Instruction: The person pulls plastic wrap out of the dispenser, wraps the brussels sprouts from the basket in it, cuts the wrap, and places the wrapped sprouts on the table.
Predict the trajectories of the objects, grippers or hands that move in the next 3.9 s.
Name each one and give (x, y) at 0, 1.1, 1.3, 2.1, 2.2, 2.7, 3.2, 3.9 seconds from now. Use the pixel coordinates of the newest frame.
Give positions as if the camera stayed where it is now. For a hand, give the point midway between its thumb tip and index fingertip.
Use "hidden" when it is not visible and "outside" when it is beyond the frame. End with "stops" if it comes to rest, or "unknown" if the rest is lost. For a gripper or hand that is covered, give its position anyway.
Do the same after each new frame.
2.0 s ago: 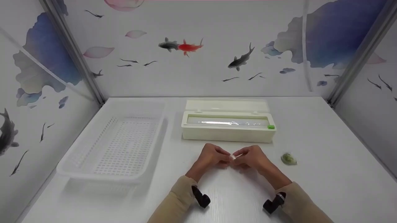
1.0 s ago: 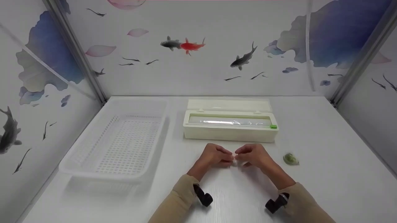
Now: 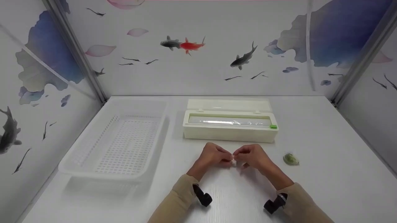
brussels sprout in plastic wrap: (233, 159) (233, 160) (232, 159) (234, 158) (234, 157) (236, 154) (250, 157) (286, 162)
left hand: (234, 157) (234, 157) (233, 157) (231, 152) (232, 153) (234, 152) (250, 155) (285, 161)
right hand: (236, 156) (234, 157) (235, 159) (238, 156) (237, 156) (240, 151) (255, 156) (291, 162)

